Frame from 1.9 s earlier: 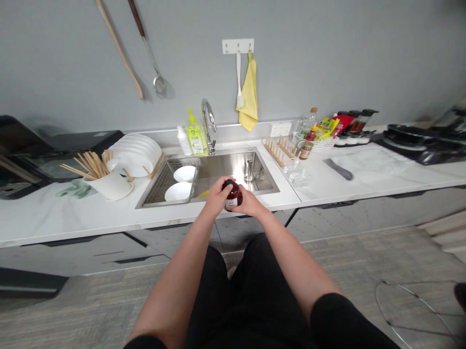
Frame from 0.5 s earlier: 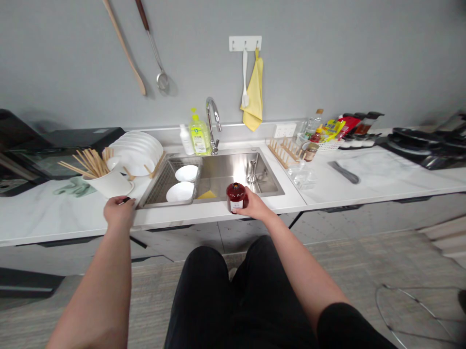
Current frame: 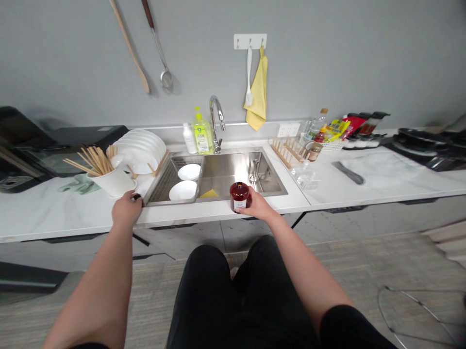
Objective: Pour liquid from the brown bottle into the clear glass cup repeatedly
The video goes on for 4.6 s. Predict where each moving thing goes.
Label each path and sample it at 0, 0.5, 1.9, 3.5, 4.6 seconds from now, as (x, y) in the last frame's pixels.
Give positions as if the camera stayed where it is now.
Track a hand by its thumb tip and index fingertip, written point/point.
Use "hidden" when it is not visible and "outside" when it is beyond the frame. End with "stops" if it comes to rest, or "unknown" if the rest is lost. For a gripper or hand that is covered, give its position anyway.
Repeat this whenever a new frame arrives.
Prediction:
brown bottle with white label: (240, 196) (255, 193) (306, 191) (315, 193) (315, 193)
clear square dispenser bottle: (307, 181) (307, 181) hidden hidden (240, 201)
left hand: (143, 198)/(135, 193) (140, 197)/(130, 194) (138, 195)/(131, 196) (203, 204)/(204, 195) (240, 197)/(240, 194)
right hand: (236, 211)/(239, 190) (247, 205)/(252, 185) (301, 199)/(308, 187) unknown

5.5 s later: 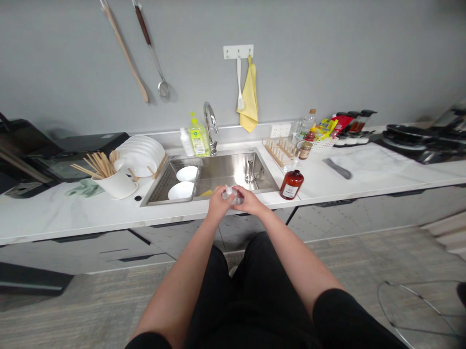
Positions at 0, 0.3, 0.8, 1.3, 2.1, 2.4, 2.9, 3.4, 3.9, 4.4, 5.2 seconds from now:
white pump head with tube: (229, 191) (229, 192) (230, 189) (229, 190) (229, 189) (228, 189) (227, 181) (226, 179) (226, 178) (223, 176) (211, 184)
left hand: (234, 193)/(231, 193) (232, 194)/(231, 191) (232, 192)/(233, 188) (232, 194)/(231, 190) (231, 194)/(230, 189) (235, 192)/(227, 191) (229, 185)/(227, 180) (227, 183)/(226, 173) (226, 182)/(226, 174) (222, 180)/(217, 169) (211, 186)/(206, 180)

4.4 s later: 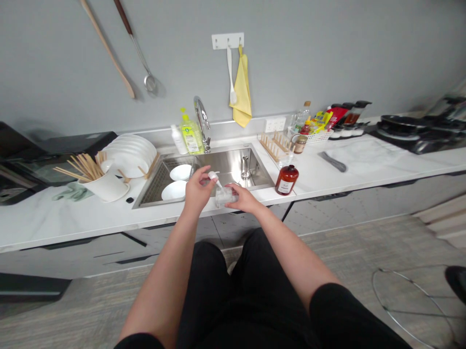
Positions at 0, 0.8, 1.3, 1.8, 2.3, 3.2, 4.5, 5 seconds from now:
clear square dispenser bottle: (224, 196) (225, 196) (225, 197) (225, 196) (225, 196) (225, 196) (296, 206) (290, 198)
white pump head with tube: (213, 175) (202, 184) (152, 200) (129, 208) (108, 215) (110, 214) (114, 214) (114, 214)
left hand: (215, 179)/(209, 167) (204, 185)/(198, 179) (154, 206)/(149, 205) unknown
right hand: (225, 206)/(224, 188) (225, 206)/(224, 187) (225, 206)/(224, 188) (225, 206)/(224, 188) (225, 206)/(224, 188) (225, 206)/(224, 188) (296, 217)/(297, 193) (290, 211)/(291, 187)

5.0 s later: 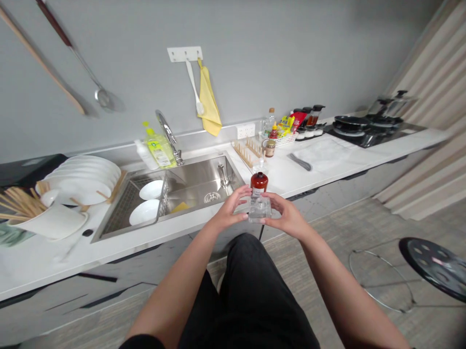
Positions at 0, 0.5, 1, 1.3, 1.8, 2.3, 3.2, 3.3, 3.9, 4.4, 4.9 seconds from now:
brown bottle with white label: (258, 184) (258, 184) (258, 184) (254, 184) (211, 179) (207, 182) (203, 183) stops
clear square dispenser bottle: (259, 207) (225, 199) (200, 199) (186, 201) (172, 186) (180, 182) (182, 183) (183, 184) (181, 182) (184, 185) (184, 185)
left hand: (250, 215)/(248, 188) (229, 215)/(223, 193) (204, 209)/(198, 191) (190, 209)/(184, 195) (177, 191)/(169, 183) (185, 186)/(176, 179) (187, 189)/(178, 179) (187, 189)/(178, 179) (186, 188)/(175, 178) (188, 190)/(178, 178) (189, 191)/(180, 177)
right hand: (260, 221)/(260, 196) (235, 214)/(238, 186) (253, 192)/(276, 172) (243, 189)/(256, 174) (208, 187)/(209, 171) (203, 189)/(204, 176) (202, 192)/(199, 177) (202, 191)/(199, 176) (197, 193)/(197, 179) (202, 192)/(200, 176) (203, 193)/(199, 177)

